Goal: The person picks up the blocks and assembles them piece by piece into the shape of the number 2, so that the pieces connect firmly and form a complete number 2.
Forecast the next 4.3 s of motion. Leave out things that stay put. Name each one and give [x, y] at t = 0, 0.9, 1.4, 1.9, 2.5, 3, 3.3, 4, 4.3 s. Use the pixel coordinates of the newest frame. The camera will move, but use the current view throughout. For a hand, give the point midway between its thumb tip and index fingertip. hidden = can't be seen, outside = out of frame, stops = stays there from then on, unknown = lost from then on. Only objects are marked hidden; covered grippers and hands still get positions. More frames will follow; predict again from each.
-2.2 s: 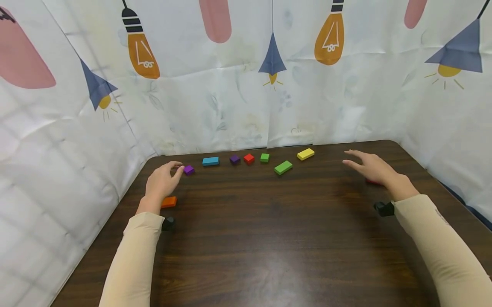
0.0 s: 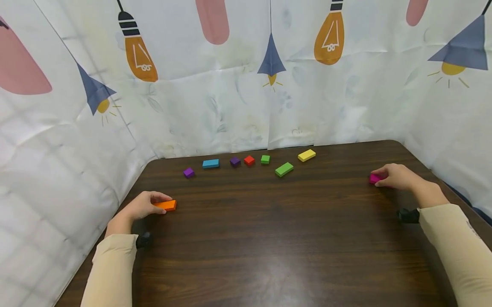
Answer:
long orange block: [162, 206] [169, 201] [178, 198] [187, 196] [200, 200] [210, 205] [215, 206] [225, 213] [231, 216]
magenta block: [379, 179] [371, 177] [362, 178] [351, 183] [339, 187] [331, 193] [325, 195] [317, 201] [312, 205]
left hand: [158, 209] [166, 204] [176, 199] [186, 197] [198, 202] [210, 207] [215, 209] [224, 216] [230, 219]
right hand: [371, 179] [362, 178] [352, 181] [340, 185] [327, 191] [318, 197] [313, 200] [306, 205] [302, 209]

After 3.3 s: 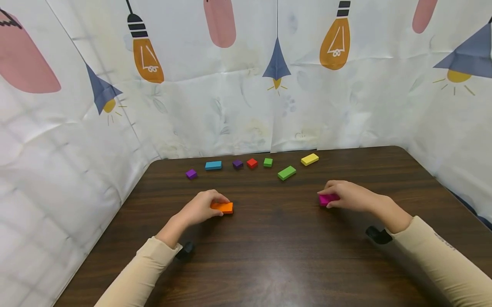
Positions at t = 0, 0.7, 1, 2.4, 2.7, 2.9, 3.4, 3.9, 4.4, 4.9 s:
long orange block: [218, 208] [228, 215] [234, 218] [245, 221] [248, 223] stops
magenta block: [329, 200] [321, 205] [316, 209] [299, 219] [297, 221] [296, 222] [293, 226] stops
left hand: [217, 210] [226, 218] [232, 221] [244, 226] [248, 227] [249, 228] [249, 228] [249, 229] [245, 229] [237, 229]
right hand: [316, 203] [309, 209] [304, 213] [287, 223] [285, 226] [284, 227] [281, 231] [280, 233] [283, 231] [292, 229]

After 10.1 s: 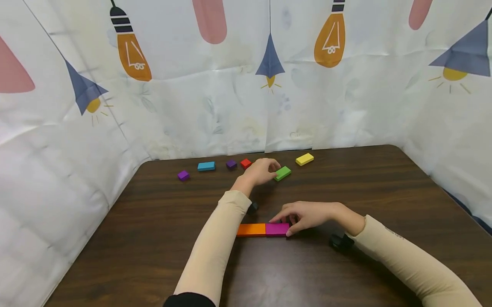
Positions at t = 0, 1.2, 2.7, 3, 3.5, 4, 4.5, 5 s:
long green block: [281, 173] [283, 172] [276, 168] [272, 168] [264, 172] [259, 176] [256, 182] [251, 190]
left hand: [271, 172] [282, 171] [275, 166] [272, 166] [263, 171] [258, 175] [254, 181] [249, 189]

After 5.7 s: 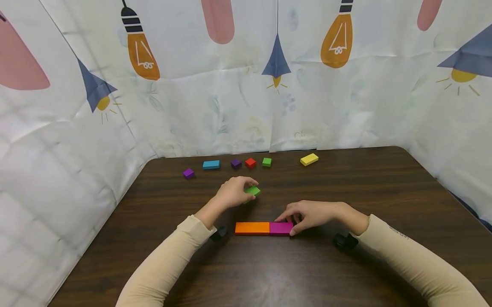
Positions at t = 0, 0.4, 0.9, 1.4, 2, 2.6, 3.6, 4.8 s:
long green block: [251, 193] [249, 196] [247, 201] [250, 206] [249, 206] [248, 207] [248, 211] [249, 211]
left hand: [249, 193] [247, 195] [245, 200] [248, 205] [248, 206] [243, 204] [243, 208] [244, 209]

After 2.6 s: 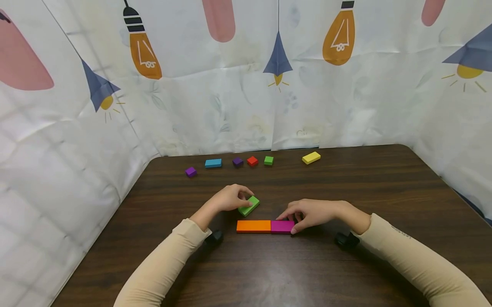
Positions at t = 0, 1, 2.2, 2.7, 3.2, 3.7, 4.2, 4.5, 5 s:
left hand: [245, 203] [245, 206] [245, 207] [243, 206] [240, 205] [237, 216] stops
right hand: [279, 229] [279, 229] [279, 229] [278, 228] [281, 215] [291, 188] [302, 167] [303, 161] [308, 157]

